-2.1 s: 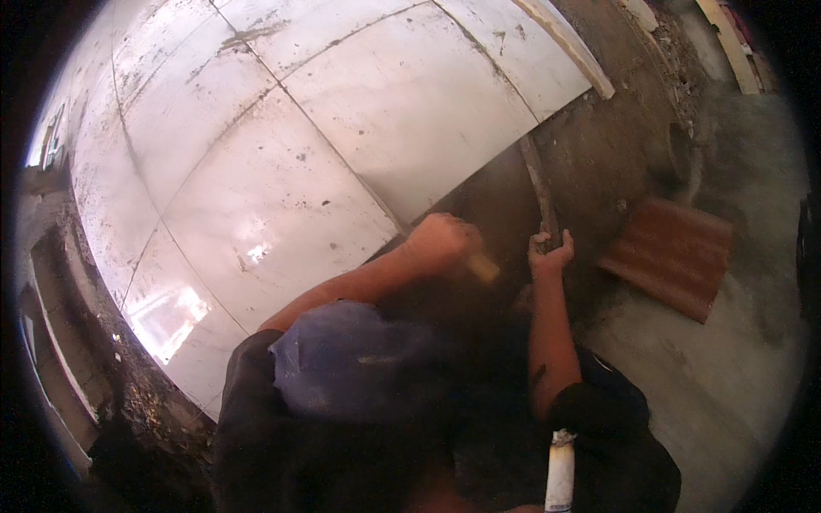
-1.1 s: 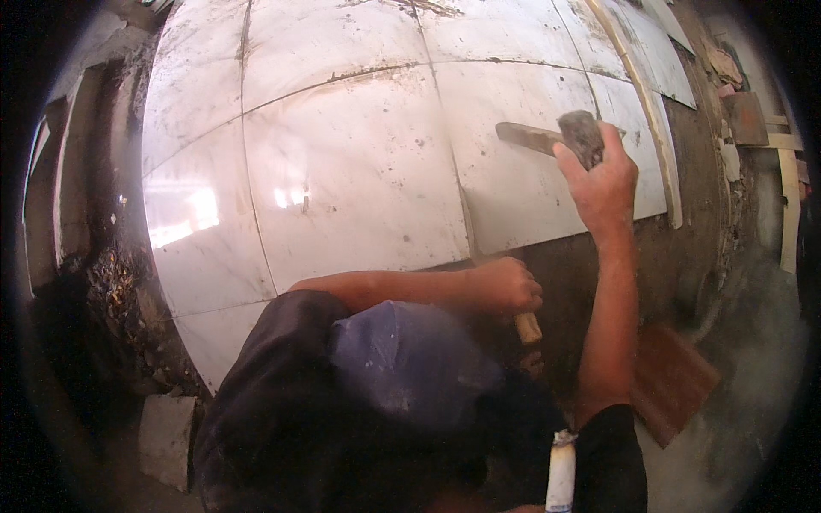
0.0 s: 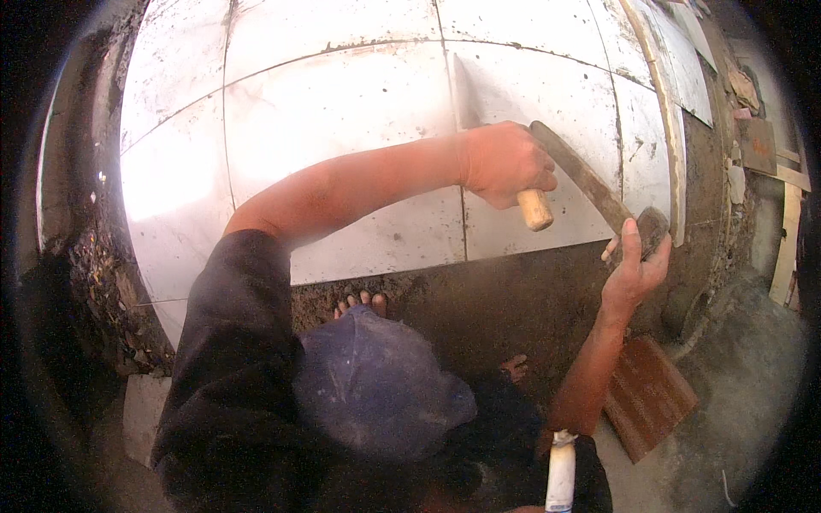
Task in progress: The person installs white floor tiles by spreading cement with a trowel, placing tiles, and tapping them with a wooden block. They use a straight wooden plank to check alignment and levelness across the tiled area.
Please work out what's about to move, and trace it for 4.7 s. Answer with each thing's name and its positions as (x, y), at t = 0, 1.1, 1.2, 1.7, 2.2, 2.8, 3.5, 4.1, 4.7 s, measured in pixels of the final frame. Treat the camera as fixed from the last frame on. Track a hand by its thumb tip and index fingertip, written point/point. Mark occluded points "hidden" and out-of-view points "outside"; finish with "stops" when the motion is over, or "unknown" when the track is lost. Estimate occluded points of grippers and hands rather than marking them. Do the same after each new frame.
trowel with wooden handle: (503, 160) (515, 112) (515, 112) (501, 119) (500, 119) (498, 115) (495, 121) (491, 131) (491, 131)
hammer with wooden handle: (603, 195) (580, 219) (577, 219) (602, 245) (586, 296) (635, 309) (648, 226) (642, 196) (640, 188)
left hand: (520, 192)/(528, 183) (526, 139)/(544, 129) (526, 138)/(544, 129) (517, 140)/(527, 128) (509, 139)/(520, 132) (507, 144)/(519, 131) (506, 152)/(521, 138) (493, 166)/(509, 115) (541, 78)/(538, 35)
right hand: (632, 220)/(642, 215) (605, 246)/(618, 237) (604, 247)/(618, 238) (625, 280)/(622, 279) (591, 341)/(585, 334) (636, 328)/(648, 331) (647, 236)/(667, 231) (649, 183)/(678, 174) (637, 203)/(651, 189)

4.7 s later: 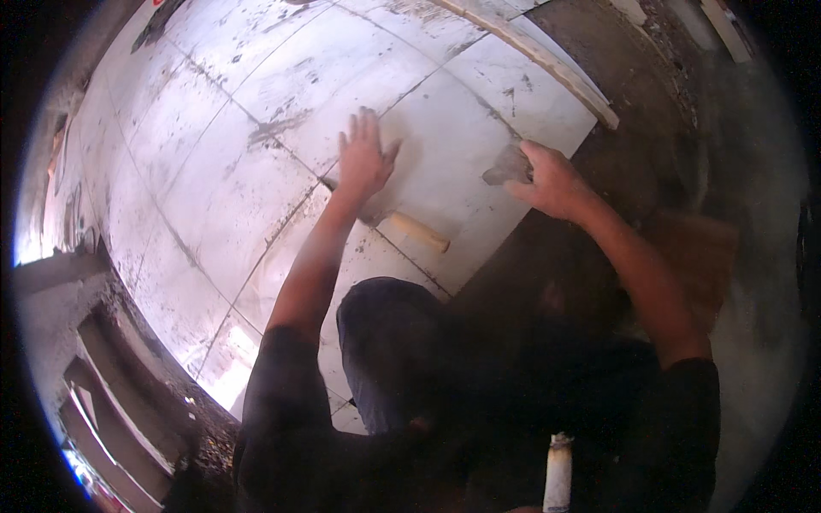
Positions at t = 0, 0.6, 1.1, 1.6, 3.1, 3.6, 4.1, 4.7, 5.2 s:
hammer with wooden handle: (508, 168) (520, 147) (603, 227) (612, 195) (571, 102) (591, 146) (598, 129) (646, 125) (629, 98)
left hand: (395, 146)/(367, 116) (422, 129)/(381, 107) (445, 127)/(417, 93) (483, 112)/(456, 79) (486, 111)/(457, 80) (485, 106)/(460, 80) (485, 87)/(447, 53) (487, 117)/(462, 83) (489, 118)/(460, 83)
right hand: (510, 185)/(520, 155) (527, 167)/(537, 140) (633, 252)/(626, 251) (633, 227)/(633, 223) (579, 112)/(584, 87) (616, 144)/(621, 135) (623, 105)/(633, 94) (655, 120)/(660, 122) (636, 96)/(643, 100)

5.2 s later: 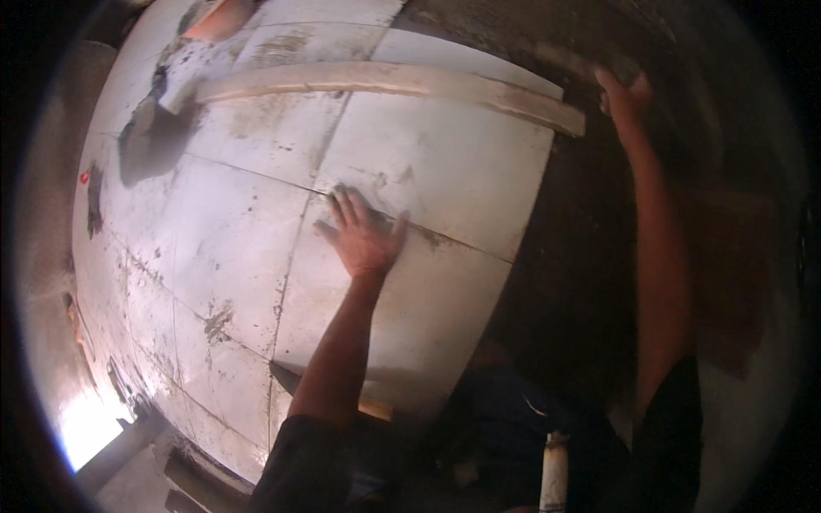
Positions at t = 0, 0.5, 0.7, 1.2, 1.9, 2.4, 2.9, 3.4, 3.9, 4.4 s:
hammer with wooden handle: (588, 72) (524, 46) (553, 49) (626, 267) hidden hidden hidden hidden (573, 294) (573, 294)
left hand: (403, 215)/(348, 190) (399, 212)/(347, 193) (402, 214)/(345, 193) (395, 212)/(340, 192) (272, 232)/(235, 223) unknown
right hand: (598, 69)/(610, 67) (546, 51)/(560, 50) (598, 69)/(612, 65) (649, 267)/(652, 263) (611, 159)/(610, 140) (428, 30)/(409, 22) (420, 24)/(405, 15) (604, 276)/(615, 251) (596, 303)/(612, 271) (598, 315)/(604, 286)

